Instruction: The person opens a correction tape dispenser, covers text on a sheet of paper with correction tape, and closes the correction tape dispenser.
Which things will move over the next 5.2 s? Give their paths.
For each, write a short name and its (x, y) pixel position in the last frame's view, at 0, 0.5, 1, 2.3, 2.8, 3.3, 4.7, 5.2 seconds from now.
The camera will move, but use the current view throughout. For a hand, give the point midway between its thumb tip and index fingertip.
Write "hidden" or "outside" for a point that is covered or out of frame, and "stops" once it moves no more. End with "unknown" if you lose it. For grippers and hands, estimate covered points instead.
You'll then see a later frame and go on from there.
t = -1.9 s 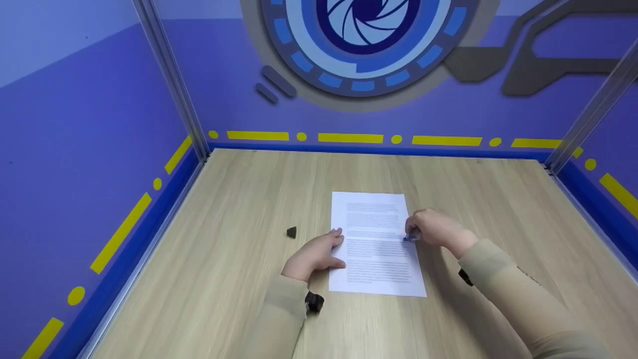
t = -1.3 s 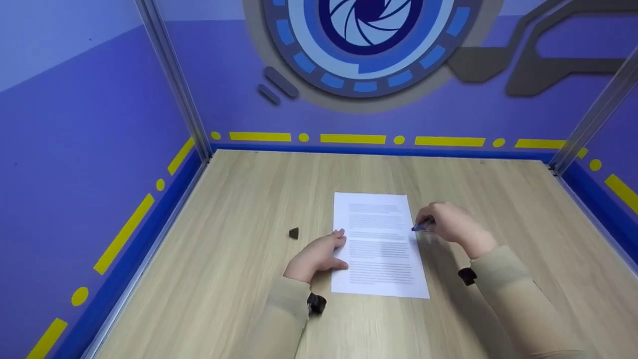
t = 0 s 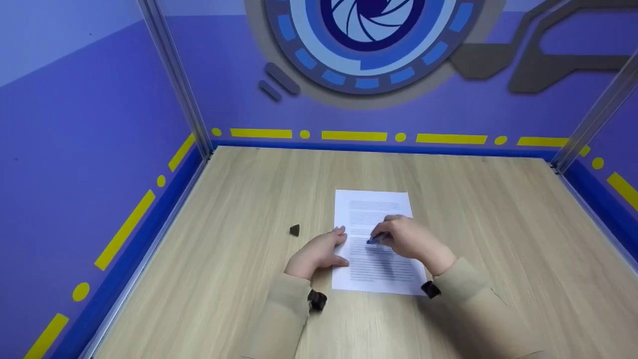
blue correction tape dispenser: (380, 238) (365, 245) (362, 247) (360, 246) (360, 246) (361, 246) (368, 245) (370, 246)
right hand: (381, 241) (368, 248) (362, 250) (361, 249) (361, 249) (363, 249) (370, 248) (372, 249)

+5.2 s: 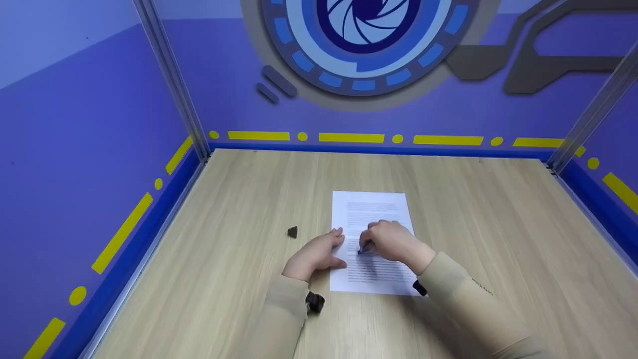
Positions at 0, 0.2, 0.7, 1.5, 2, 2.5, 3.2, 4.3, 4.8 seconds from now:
blue correction tape dispenser: (368, 247) (369, 247) (372, 248) (377, 248) (380, 248) (383, 248) (386, 248) (392, 249) (396, 248)
right hand: (369, 250) (370, 251) (374, 250) (377, 251) (380, 251) (384, 251) (388, 251) (393, 252) (397, 251)

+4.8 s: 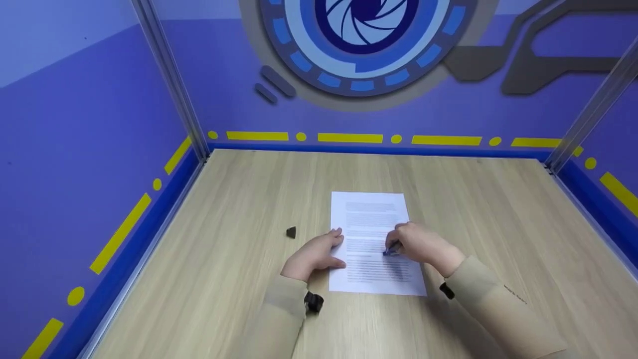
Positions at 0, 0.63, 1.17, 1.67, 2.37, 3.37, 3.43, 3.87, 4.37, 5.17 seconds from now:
blue correction tape dispenser: (395, 248) (398, 248) (400, 249) (403, 249) (407, 248) (413, 248) (413, 248) (416, 248) stops
right hand: (395, 251) (399, 252) (401, 252) (405, 252) (409, 251) (416, 251) (416, 251) (418, 251) stops

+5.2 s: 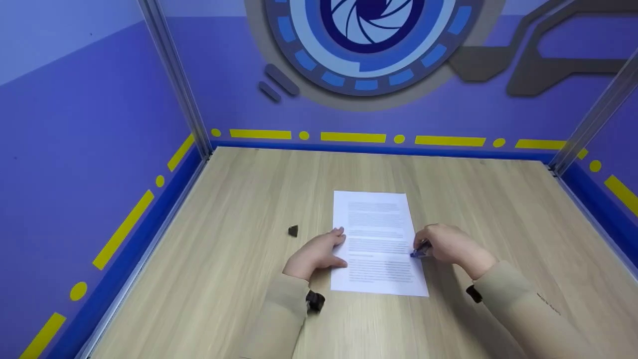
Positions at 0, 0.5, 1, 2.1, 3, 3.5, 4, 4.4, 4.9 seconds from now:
blue correction tape dispenser: (423, 249) (424, 249) (426, 250) (428, 232) (413, 236) (410, 238) (406, 240) (404, 243) (402, 244)
small dark dispenser cap: (293, 231) (293, 231) (293, 231) (293, 231) (293, 231) (293, 231) (295, 231) (297, 232) (310, 227)
left hand: (348, 253) (349, 253) (349, 252) (349, 253) (338, 232) (306, 224) (303, 234) (302, 242) (321, 232)
right hand: (425, 253) (426, 253) (428, 253) (423, 231) (408, 230) (404, 231) (401, 233) (399, 235) (397, 237)

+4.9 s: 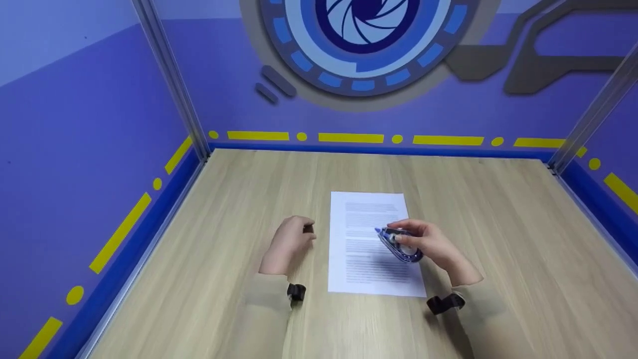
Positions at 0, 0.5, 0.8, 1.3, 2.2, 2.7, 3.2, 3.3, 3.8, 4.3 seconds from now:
blue correction tape dispenser: (401, 244) (399, 245) (397, 248) (393, 252) (389, 255) (390, 255) (389, 255) (389, 254) (386, 242) hidden
small dark dispenser cap: (308, 228) (338, 227) (349, 231) (356, 237) (365, 245) (365, 245) (366, 244) (366, 243) (363, 239) hidden
left hand: (319, 234) (348, 231) (359, 235) (369, 241) (376, 251) (377, 253) (377, 250) (376, 249) (373, 244) unknown
right hand: (396, 237) (393, 238) (390, 240) (385, 244) (383, 248) stops

